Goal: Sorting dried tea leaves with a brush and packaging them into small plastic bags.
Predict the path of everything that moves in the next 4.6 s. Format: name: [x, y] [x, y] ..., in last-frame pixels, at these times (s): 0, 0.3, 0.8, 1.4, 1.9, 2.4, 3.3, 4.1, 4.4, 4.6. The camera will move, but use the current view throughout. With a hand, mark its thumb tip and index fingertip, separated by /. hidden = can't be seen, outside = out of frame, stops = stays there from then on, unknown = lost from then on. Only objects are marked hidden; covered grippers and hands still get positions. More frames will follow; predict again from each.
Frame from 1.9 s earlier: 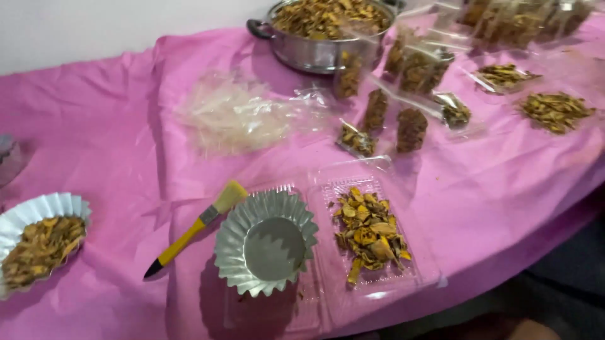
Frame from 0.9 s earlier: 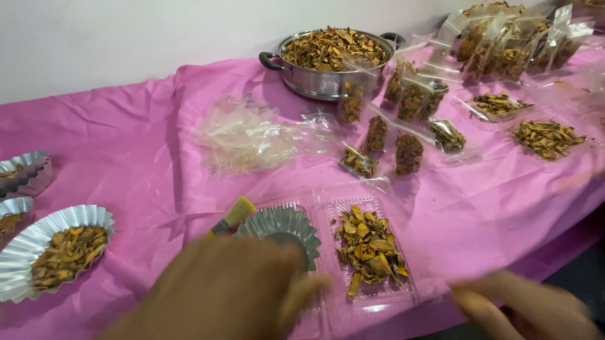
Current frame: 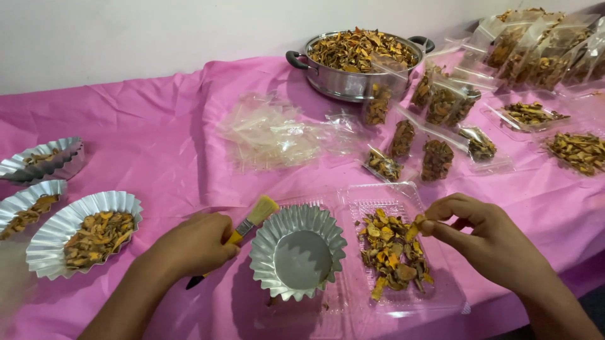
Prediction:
yellow-handled paintbrush: [232, 242] [222, 206] [247, 215] [342, 242] [355, 253] [355, 253] [293, 183] [342, 228] [357, 237] [353, 254]
dried yellow-brown slice: [419, 222] [425, 220] [424, 220] [414, 219] [419, 217] [428, 235] [306, 243] hidden hidden hidden
dried yellow-brown slice: hidden hidden hidden hidden hidden hidden hidden [412, 225] [413, 223] [417, 213]
left hand: [230, 249]/[215, 253] [229, 215]/[220, 223] [266, 222]/[256, 228] [332, 263]/[340, 249] [343, 277]/[334, 276] [338, 278]/[346, 262] [272, 231]/[288, 184] [320, 260]/[332, 235] [329, 276]/[346, 246] [331, 287]/[338, 269]
right hand: [423, 225]/[415, 230] [429, 227]/[421, 227] [428, 225]/[422, 225] [416, 230]/[410, 230] [423, 226]/[418, 222] [424, 239]/[415, 234] [331, 227]/[321, 211] [420, 228]/[409, 229] [418, 226]/[416, 231] [419, 226]/[410, 223]

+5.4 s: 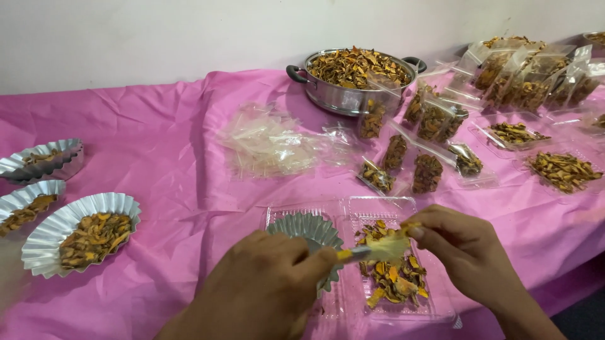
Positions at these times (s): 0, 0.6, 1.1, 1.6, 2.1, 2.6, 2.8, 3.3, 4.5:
yellow-handled paintbrush: [341, 256] [323, 221] [338, 234] [342, 255] [342, 262] [351, 266] [346, 251] [345, 257] [344, 234]
dried orange slice: hidden hidden hidden [405, 252] [407, 244] [402, 255] [400, 261] [401, 274] hidden
left hand: [304, 290]/[327, 267] [304, 252]/[308, 216] [316, 261]/[319, 242] [328, 282]/[322, 267] [328, 287]/[318, 273] [333, 286]/[336, 270] [330, 279]/[326, 266] [333, 275]/[317, 278] [366, 268]/[359, 261]
right hand: [413, 233]/[400, 229] [395, 236]/[388, 229] [407, 294]/[407, 292] [408, 253]/[403, 259] [410, 249]/[405, 248] [415, 276]/[414, 263] [421, 283]/[409, 267] [415, 289]/[410, 279] [411, 241]/[410, 249]

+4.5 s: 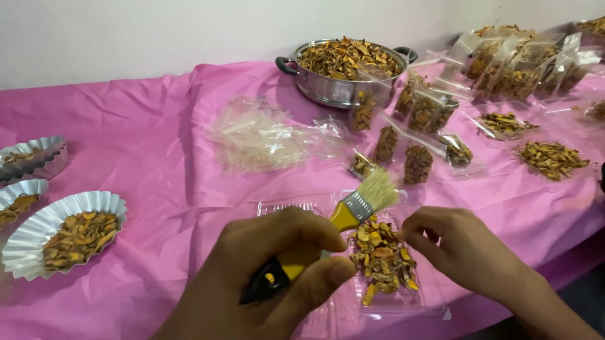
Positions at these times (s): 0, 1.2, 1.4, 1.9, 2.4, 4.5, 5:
yellow-handled paintbrush: [329, 229] [341, 262] [359, 263] [340, 257] [296, 231] [350, 256] [352, 257]
left hand: [351, 264]/[344, 257] [345, 278]/[333, 285] [361, 288]/[359, 288] [338, 264]/[339, 270] [307, 242]/[307, 241] [338, 285]/[348, 276] [338, 284]/[345, 280]
right hand: [402, 232]/[402, 241] [401, 237]/[395, 238] [406, 238]/[396, 234] [417, 247]/[407, 235] [358, 239]/[349, 238] unknown

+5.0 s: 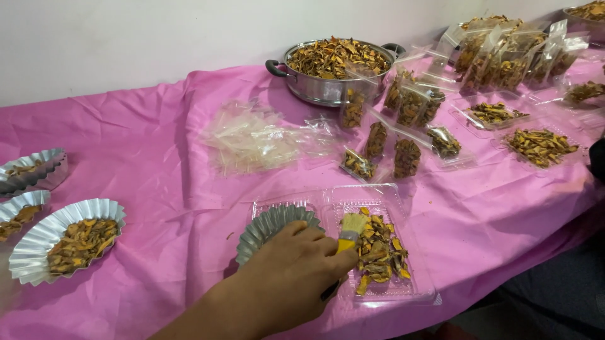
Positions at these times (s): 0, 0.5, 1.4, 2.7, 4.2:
yellow-handled paintbrush: [344, 250] [346, 241] [339, 241] [341, 264] [345, 265]
small dried brown slice: hidden hidden hidden [388, 240] [410, 248]
left hand: [331, 277]/[338, 273] [332, 269]/[356, 250] [328, 267]/[350, 251] [352, 281]/[335, 281] [356, 267]/[357, 270]

